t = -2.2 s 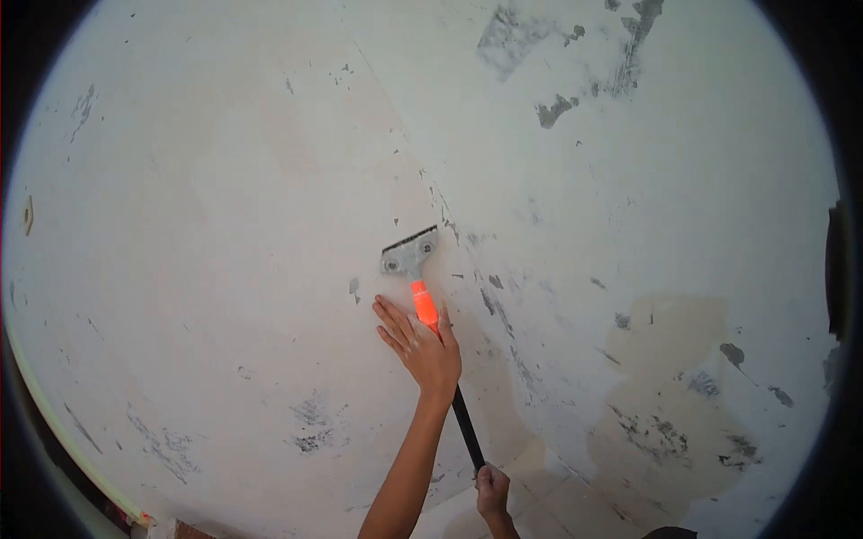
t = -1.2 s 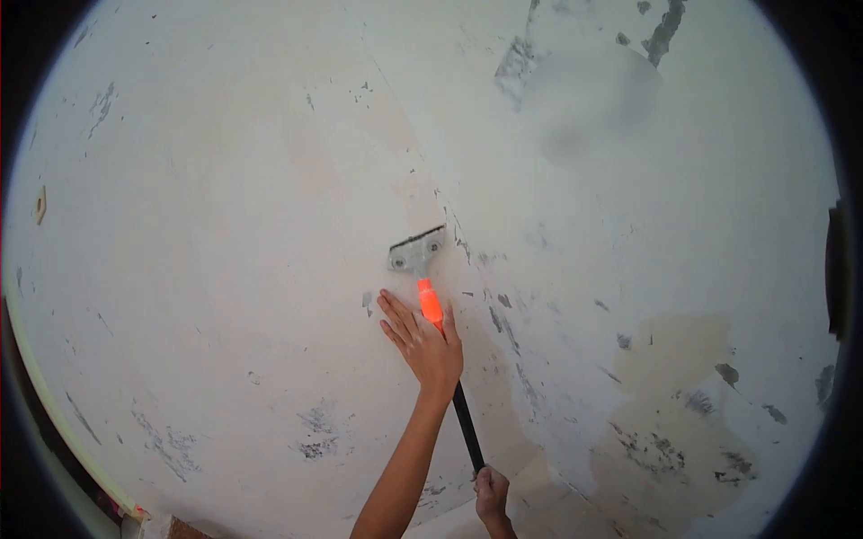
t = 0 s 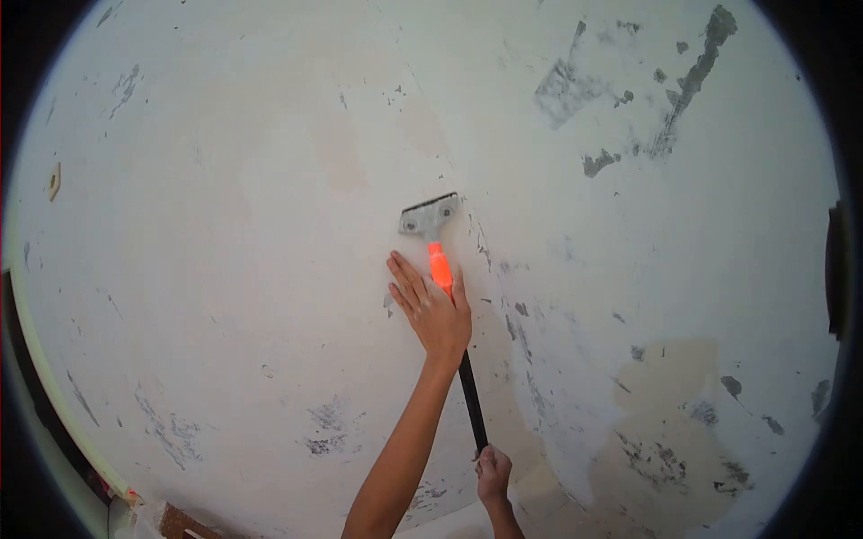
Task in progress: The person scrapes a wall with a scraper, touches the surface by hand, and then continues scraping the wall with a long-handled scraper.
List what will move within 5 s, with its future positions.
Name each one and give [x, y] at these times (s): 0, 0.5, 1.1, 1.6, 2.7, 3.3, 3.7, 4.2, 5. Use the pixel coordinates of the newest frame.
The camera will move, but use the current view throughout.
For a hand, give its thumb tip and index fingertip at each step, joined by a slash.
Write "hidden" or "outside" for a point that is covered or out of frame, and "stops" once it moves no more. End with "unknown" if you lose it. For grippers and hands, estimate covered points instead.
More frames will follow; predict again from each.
long-handled orange and black scraper: [460, 334] [457, 338] [462, 342] [458, 326] [450, 306] [463, 338] [454, 310] [450, 304] [446, 298]
left hand: [459, 280]/[417, 273] [455, 271]/[407, 263] [462, 281]/[419, 272] [458, 265]/[414, 254] [452, 236]/[413, 239] [462, 276]/[410, 260] [453, 244]/[416, 245] [446, 234]/[399, 227] [445, 225]/[404, 227]
right hand: [487, 450]/[478, 467] [486, 450]/[475, 466] [488, 454]/[479, 469] [485, 445]/[474, 462] [480, 435]/[470, 452] [489, 451]/[477, 468] [482, 432]/[473, 450] [480, 427]/[468, 446] [475, 422]/[464, 441]

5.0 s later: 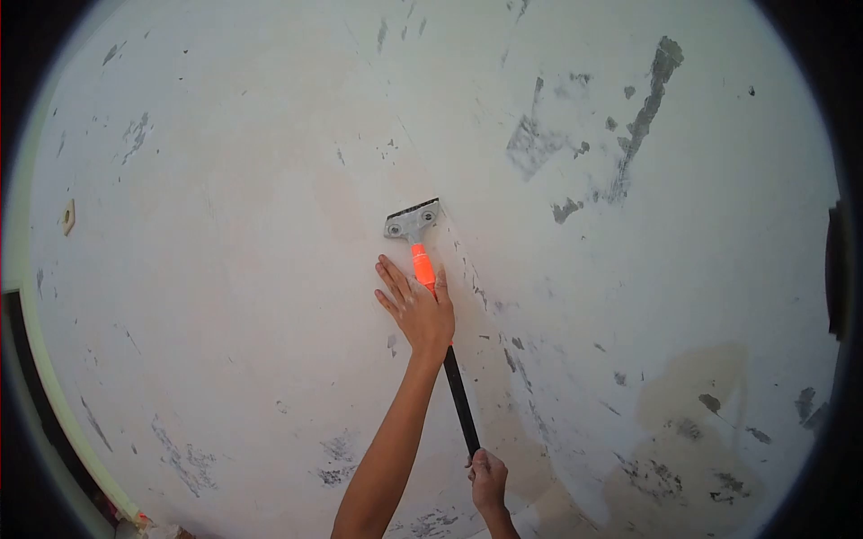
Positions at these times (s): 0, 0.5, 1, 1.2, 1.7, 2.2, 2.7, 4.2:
long-handled orange and black scraper: [445, 337] [442, 327] [441, 327] [440, 325] [439, 323] [439, 319] [438, 315] [437, 306]
left hand: [439, 271]/[404, 273] [436, 261]/[396, 261] [437, 262]/[398, 263] [435, 266]/[389, 257] unknown
right hand: [478, 450]/[468, 468] [475, 442]/[465, 460] [476, 444]/[466, 462] [474, 444]/[465, 461] [474, 441]/[465, 458] [474, 438]/[466, 454] [475, 434]/[467, 452] [479, 425]/[471, 443]

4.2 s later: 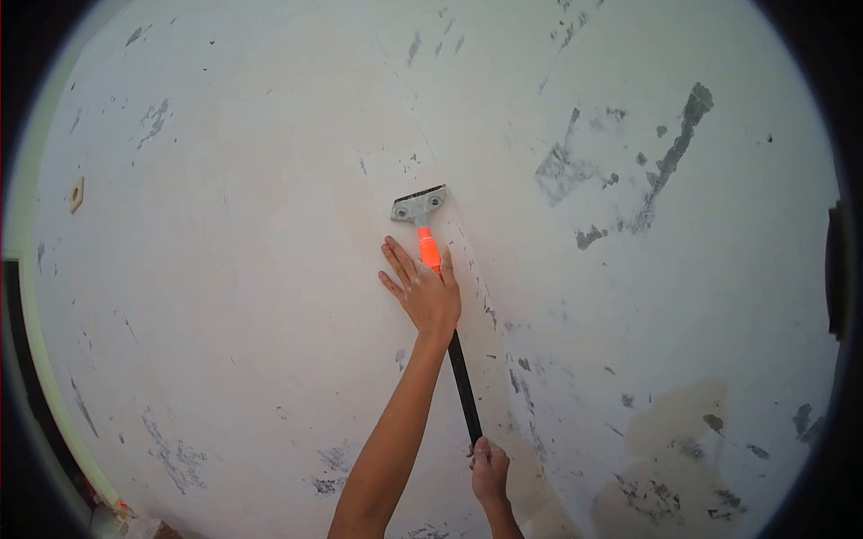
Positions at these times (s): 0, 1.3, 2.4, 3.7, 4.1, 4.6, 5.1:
long-handled orange and black scraper: [449, 322] [452, 370] [389, 330] [401, 301] [404, 299] [404, 293] [398, 282]
left hand: [446, 258]/[397, 247] [449, 308]/[404, 297] [379, 255]/[355, 259] [395, 223]/[369, 230] [398, 217]/[382, 237] unknown
right hand: [481, 442]/[472, 460] [480, 473]/[469, 489] [417, 447]/[404, 439] [426, 416]/[409, 413] [431, 412]/[412, 408] [432, 405]/[414, 402] [426, 392]/[407, 389]

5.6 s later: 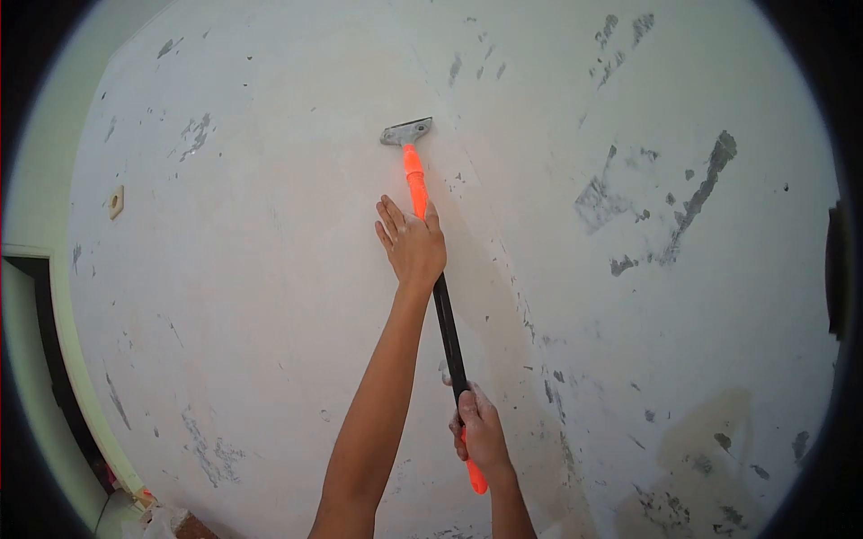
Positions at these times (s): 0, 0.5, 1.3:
long-handled orange and black scraper: [442, 295] [419, 384] [293, 242]
left hand: [430, 211]/[412, 226] [418, 318]/[405, 328] [291, 242]/[286, 248]
right hand: [467, 396]/[448, 393] [431, 488]/[418, 480] [331, 212]/[335, 230]

